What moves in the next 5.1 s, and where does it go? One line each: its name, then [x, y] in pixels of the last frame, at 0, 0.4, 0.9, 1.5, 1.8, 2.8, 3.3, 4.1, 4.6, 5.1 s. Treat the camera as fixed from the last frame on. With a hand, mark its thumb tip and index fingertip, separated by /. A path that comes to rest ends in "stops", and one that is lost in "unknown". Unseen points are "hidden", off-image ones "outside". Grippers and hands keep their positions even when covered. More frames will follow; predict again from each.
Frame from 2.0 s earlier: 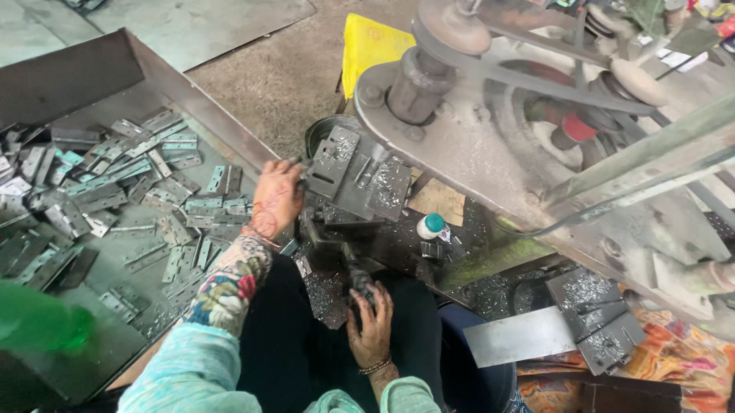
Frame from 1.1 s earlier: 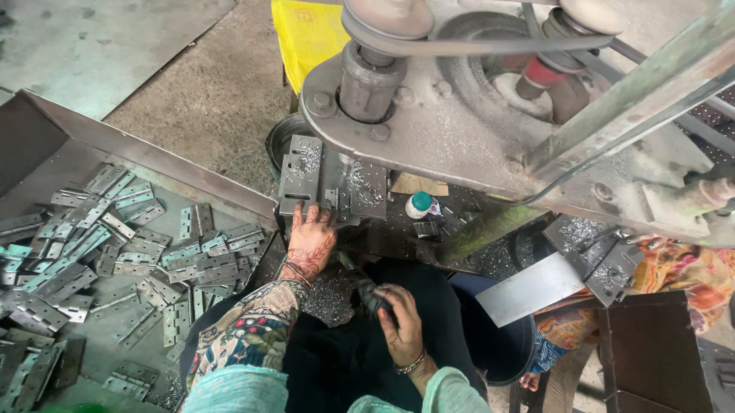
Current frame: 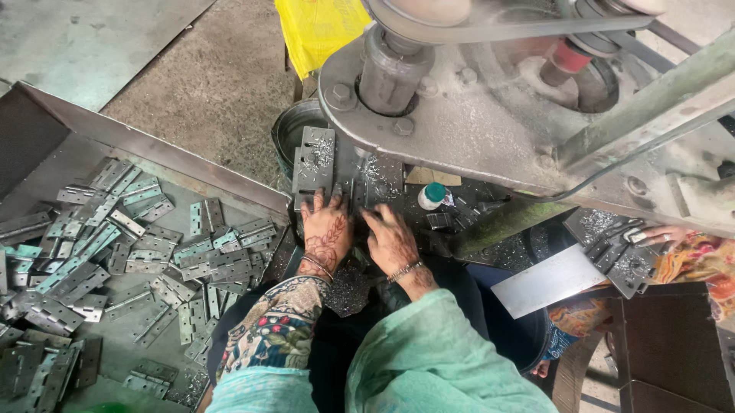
black-gripped machine lever: [388, 294] [373, 290] [372, 302] [371, 307] [373, 295] [375, 301] [381, 302] [375, 301] [373, 306] [372, 300]
steel hinge: [348, 195] [353, 183] [353, 178] [354, 176] [354, 170] hidden hidden hidden hidden hidden
steel hinge: [192, 320] [192, 320] [192, 320] [192, 320] [192, 320] [192, 320] [192, 320] [192, 320] [152, 258] [353, 192]
left hand: [346, 219]/[346, 194] [346, 202]/[352, 182] [345, 201]/[350, 184] [347, 203]/[348, 193] [347, 187]/[350, 179] [353, 183]/[354, 172] [214, 297]/[208, 288] [200, 310]/[173, 301] [174, 259]/[136, 243] [338, 223]/[341, 200]
right hand: [371, 237]/[363, 208] [366, 306]/[378, 265] [366, 316]/[378, 285] [365, 320]/[375, 284] [371, 313]/[376, 277] [371, 316]/[376, 280] [383, 302]/[371, 273] [381, 303]/[369, 275] [376, 307]/[366, 277] [375, 305]/[371, 274]

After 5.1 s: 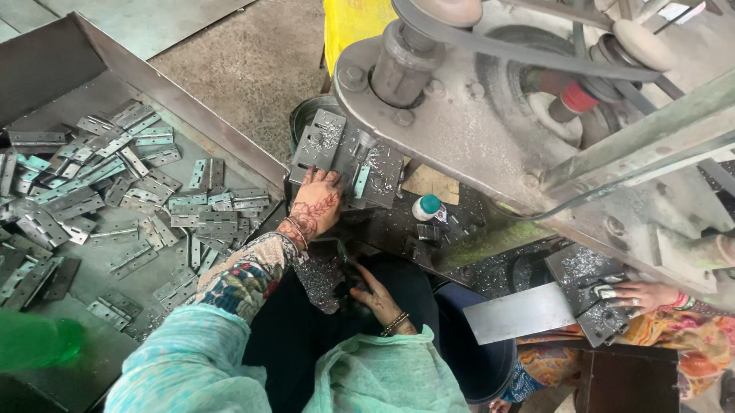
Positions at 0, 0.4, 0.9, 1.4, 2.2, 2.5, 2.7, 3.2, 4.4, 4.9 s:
black-gripped machine lever: [351, 287] [350, 282] [345, 277] [343, 285] [343, 269] [344, 270] [342, 269] [342, 284] [341, 292] [347, 268]
steel hinge: [356, 180] [351, 165] [352, 162] [349, 154] [348, 163] [344, 166] [346, 161] [352, 153] stops
left hand: [336, 206]/[344, 187] [346, 197]/[349, 187] [347, 184]/[352, 176] [346, 185]/[347, 182] [346, 201]/[350, 175] [337, 186]/[337, 181] [336, 182]/[339, 183] [345, 175]/[345, 175] [347, 175]/[352, 158] [340, 181]/[344, 164]
right hand: [353, 291]/[356, 264] [352, 288]/[355, 260] [339, 291]/[352, 252] [336, 303]/[352, 269] [336, 284]/[350, 252] [336, 284]/[352, 253] [336, 284]/[353, 252] [334, 297]/[349, 266] [333, 304]/[348, 269] [340, 282]/[356, 252]

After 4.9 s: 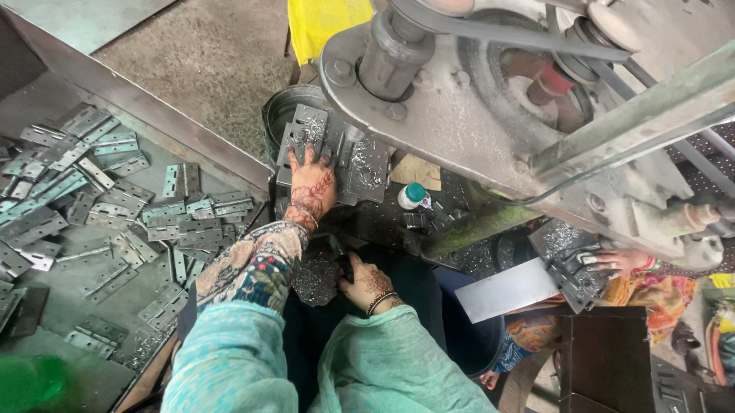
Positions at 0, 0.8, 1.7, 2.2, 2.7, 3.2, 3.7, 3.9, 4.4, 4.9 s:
black-gripped machine lever: [346, 270] [362, 280] [343, 275] [341, 286] [339, 295] [340, 293] [346, 273] [339, 295] [359, 281] [351, 286]
steel hinge: [341, 153] [349, 197] [338, 168] [334, 162] [336, 160] [340, 153] [338, 152] [339, 143] hidden hidden
steel hinge: [161, 306] [161, 306] [161, 306] [161, 306] [161, 306] [161, 306] [161, 306] [161, 306] [161, 306] [159, 291]
left hand: [329, 181]/[331, 163] [326, 192]/[329, 184] [330, 185]/[332, 169] [323, 179]/[331, 163] [328, 176]/[335, 163] [331, 169]/[337, 151] [330, 176]/[333, 159] [332, 174]/[334, 158] [295, 181]/[292, 157] [191, 291]/[178, 275]
right hand: [340, 284]/[351, 252] [361, 228]/[374, 204] [336, 287]/[345, 248] [334, 301]/[347, 267] [331, 308]/[346, 271] [334, 304]/[343, 267] [342, 286]/[348, 257] [330, 303]/[345, 268] [357, 292]/[354, 261] [359, 284]/[350, 256]

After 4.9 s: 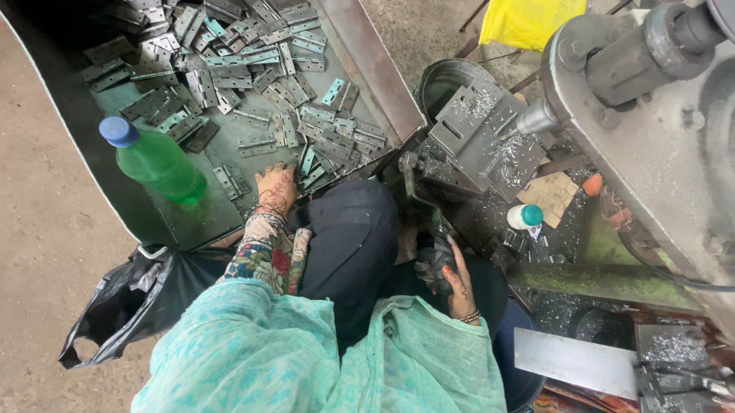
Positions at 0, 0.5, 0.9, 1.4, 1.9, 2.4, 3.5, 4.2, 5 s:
black-gripped machine lever: [436, 264] [438, 264] [430, 261] [430, 262] [433, 251] [415, 257] [415, 256] [434, 241] [442, 252]
steel hinge: [279, 176] [336, 133] [488, 132] [481, 156] [492, 133] [498, 125] [500, 119] [471, 154] [509, 167]
left hand: [296, 190]/[292, 171] [332, 145]/[339, 121] [465, 139]/[478, 115] [434, 164]/[466, 146] [460, 157]/[472, 146] [462, 151]/[478, 141] [473, 143]/[483, 132] [440, 172]/[446, 166] [467, 155]/[479, 144]
right hand: [448, 267]/[449, 238] [446, 268]/[445, 238] [435, 274]/[438, 241] [430, 273]/[437, 243] [420, 265]/[442, 234] [400, 268]/[428, 242] [404, 264]/[432, 237] [421, 248]/[443, 228] [501, 193]/[512, 185]

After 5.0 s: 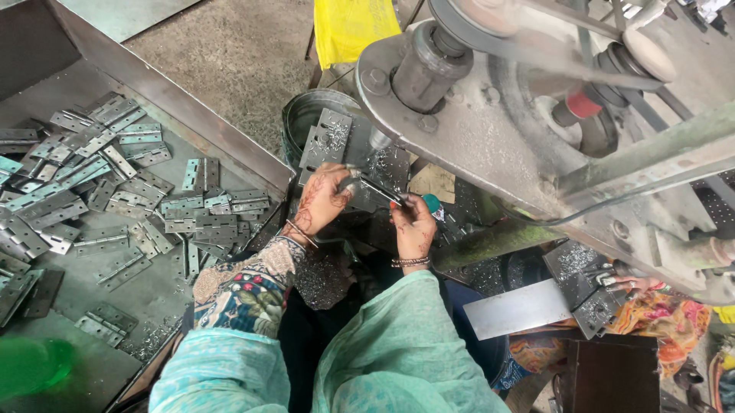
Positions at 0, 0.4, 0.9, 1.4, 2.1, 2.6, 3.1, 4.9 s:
black-gripped machine lever: [370, 280] [370, 280] [354, 291] [357, 280] [352, 297] [355, 280] [366, 279] [365, 277]
steel hinge: [380, 189] [355, 181] [361, 164] [360, 164] [363, 154] [361, 147] hidden hidden
left hand: [348, 187]/[354, 174] [347, 201]/[348, 186] [351, 183]/[357, 171] [348, 184]/[351, 178] [350, 176]/[356, 167] [351, 175]/[355, 163] [325, 182]/[327, 161] [333, 170]/[334, 150]
right hand: [393, 205]/[399, 194] [360, 232]/[361, 216] [347, 300]/[362, 265] [350, 294]/[362, 264] [343, 310]/[358, 273] [349, 292]/[359, 261] [364, 293]/[367, 263] [375, 279]/[370, 250]

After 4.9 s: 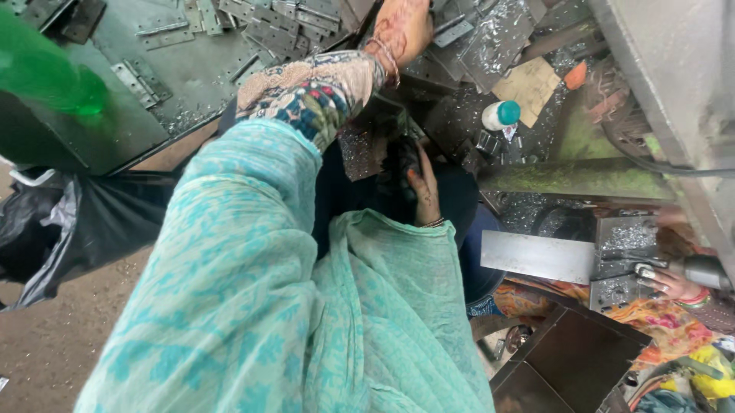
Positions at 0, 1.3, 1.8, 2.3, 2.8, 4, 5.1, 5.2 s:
black-gripped machine lever: [402, 170] [391, 160] [383, 155] [389, 149] [407, 147] [381, 165] [415, 154] [415, 154]
steel hinge: [452, 29] [479, 2] outside outside outside outside [448, 65] [457, 75]
left hand: [424, 30]/[436, 4] [449, 27]/[448, 26] [450, 30]/[448, 30] [452, 28]/[449, 27] [454, 24]/[451, 21] [446, 25]/[449, 17] [438, 55]/[438, 45] [438, 60]/[441, 49]
right hand: [413, 175]/[417, 146] [384, 169]/[408, 141] [373, 168]/[395, 145] [381, 164]/[404, 132] [399, 161]/[419, 134] [371, 174]/[396, 147] [438, 117]/[461, 97] [460, 105]/[481, 90]

